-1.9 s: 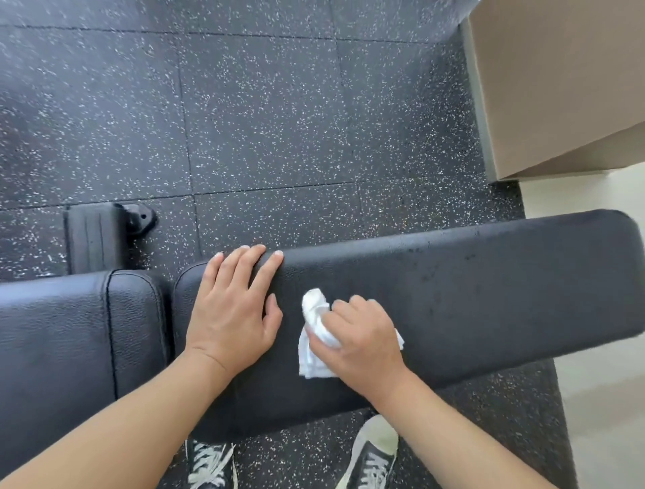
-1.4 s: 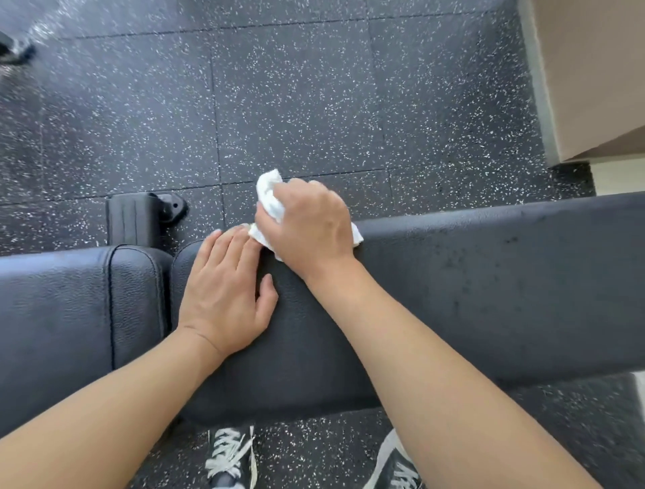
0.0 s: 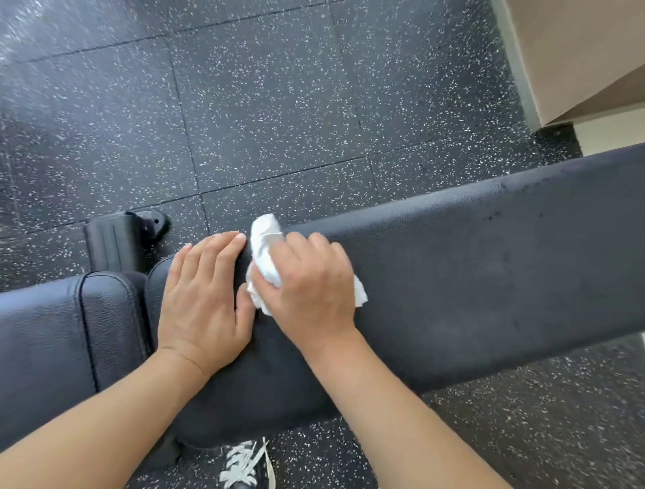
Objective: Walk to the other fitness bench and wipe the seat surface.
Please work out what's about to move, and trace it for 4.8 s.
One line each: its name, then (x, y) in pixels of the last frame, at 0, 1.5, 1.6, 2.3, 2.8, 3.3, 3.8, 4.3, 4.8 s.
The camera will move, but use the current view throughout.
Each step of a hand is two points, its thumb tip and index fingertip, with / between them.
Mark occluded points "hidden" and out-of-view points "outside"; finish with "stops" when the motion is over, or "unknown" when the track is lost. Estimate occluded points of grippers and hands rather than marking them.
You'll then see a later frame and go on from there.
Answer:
white cleaning cloth: (266, 264) (446, 266) (463, 265) (463, 282) (469, 281) (386, 352) (409, 197) (458, 364) (396, 207)
left hand: (242, 284)/(236, 239) (382, 257)/(381, 211) (384, 262)/(379, 215) (386, 264)/(383, 215) (382, 239)/(376, 204) (372, 235)/(373, 203) (372, 237)/(365, 206) (375, 236)/(367, 206) (375, 237)/(363, 211)
right hand: (266, 256)/(286, 258) (451, 257)/(470, 257) (473, 256)/(487, 260) (468, 282)/(477, 275) (475, 271)/(483, 270) (395, 338)/(413, 354) (410, 192)/(424, 192) (463, 347)/(481, 365) (394, 212)/(407, 193)

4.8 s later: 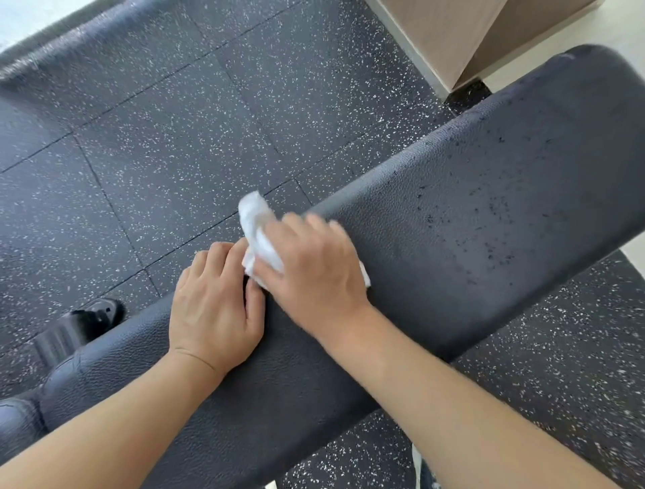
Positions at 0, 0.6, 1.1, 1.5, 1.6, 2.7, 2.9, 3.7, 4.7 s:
white cleaning cloth: (261, 240) (324, 213) (397, 283) (261, 360) (267, 371) (542, 263) (447, 304) (398, 220) (420, 254)
left hand: (255, 276)/(247, 249) (255, 275)/(246, 241) (255, 275)/(246, 241) (252, 276)/(248, 242) (252, 278)/(246, 243) (352, 230)/(318, 202) stops
right hand: (259, 246)/(271, 221) (324, 213)/(346, 220) (414, 262)/(416, 261) (254, 350)/(274, 363) (271, 354)/(290, 369) (544, 253)/(563, 275) (452, 303)/(476, 315) (395, 222)/(417, 223) (421, 244)/(441, 247)

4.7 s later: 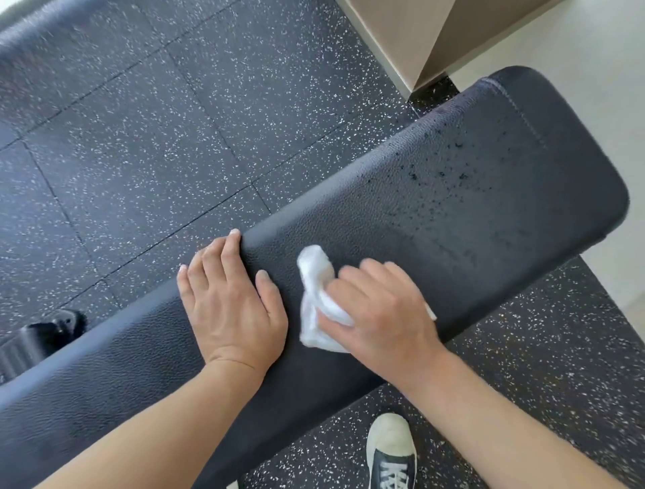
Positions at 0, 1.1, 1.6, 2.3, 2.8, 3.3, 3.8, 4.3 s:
white cleaning cloth: (321, 301) (347, 224) (407, 213) (370, 137) (380, 139) (272, 230) (381, 173) (434, 288)
left hand: (257, 274)/(228, 238) (259, 272)/(228, 238) (258, 273)/(225, 239) (258, 274)/(227, 239) (258, 272)/(227, 239) (258, 274)/(228, 239) (260, 274)/(230, 240) (295, 283)/(319, 235)
right hand: (326, 289)/(341, 295) (341, 209)/(369, 222) (409, 206)/(432, 221) (366, 125)/(383, 128) (379, 133)/(393, 133) (274, 225)/(286, 214) (396, 171)/(403, 170) (452, 263)/(444, 243)

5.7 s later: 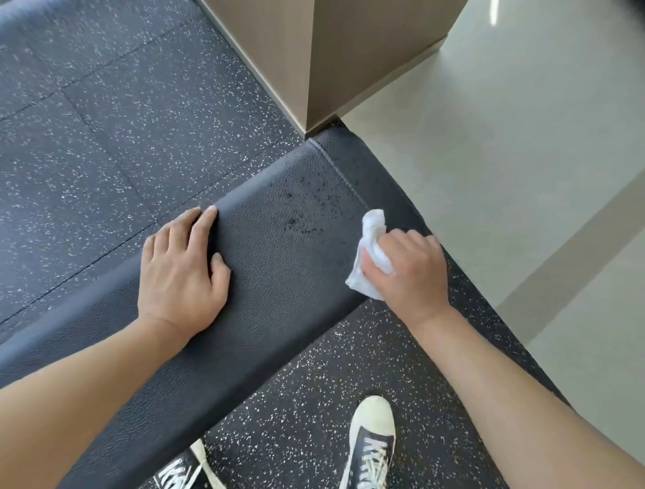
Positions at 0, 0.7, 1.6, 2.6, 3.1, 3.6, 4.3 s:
white cleaning cloth: (371, 254) (370, 239) (316, 186) (252, 170) (288, 254) (269, 157) (302, 203)
right hand: (373, 244)/(389, 249) (371, 232)/(387, 237) (315, 180)/(329, 187) (251, 150)/(258, 149) (288, 233)/(298, 235) (269, 152)/(281, 157) (303, 196)/(320, 207)

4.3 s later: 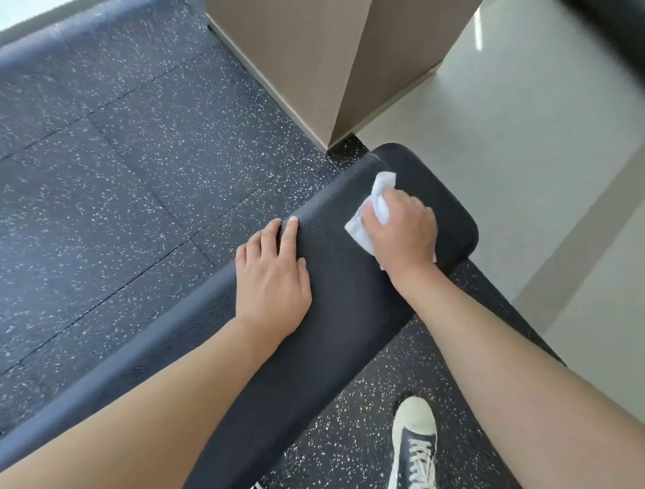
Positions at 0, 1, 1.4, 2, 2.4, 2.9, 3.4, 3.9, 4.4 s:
white cleaning cloth: (372, 211) (284, 282) (191, 395) (144, 360) (340, 178) (456, 248) (358, 134) (451, 231) (362, 139)
left hand: (298, 259)/(289, 222) (135, 383)/(118, 351) (117, 385)/(120, 345) (122, 370)/(124, 354) (331, 223)/(298, 205) (344, 167)/(343, 194) (345, 169)/(341, 193) (345, 170)/(337, 186) (346, 168)/(336, 184)
right hand: (376, 204)/(387, 213) (291, 283)/(300, 283) (201, 368)/(203, 365) (153, 349)/(163, 333) (342, 178)/(349, 168) (454, 242)/(464, 247) (360, 130)/(364, 132) (448, 219)/(464, 227) (363, 123)/(365, 123)

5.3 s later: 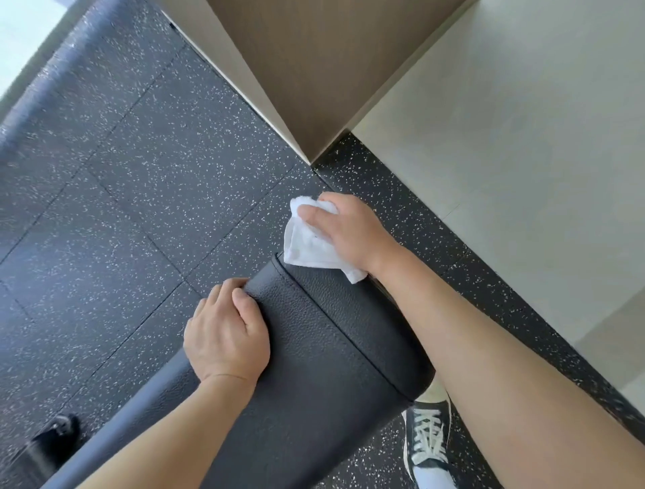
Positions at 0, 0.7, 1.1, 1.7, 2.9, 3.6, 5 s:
white cleaning cloth: (312, 242) (345, 274) (292, 249) (270, 271) (273, 266) (170, 370) (132, 407)
left hand: (234, 292)/(250, 290) (234, 293)/(251, 289) (239, 292)/(256, 294) (241, 294)/(251, 300) (234, 309)/(244, 299) (119, 427)/(131, 411) outside/(66, 468)
right hand: (299, 210)/(328, 225) (341, 241)/(367, 261) (279, 219)/(304, 229) (259, 252)/(274, 255) (248, 250)/(272, 254) (146, 357)/(174, 353) (112, 394)/(135, 397)

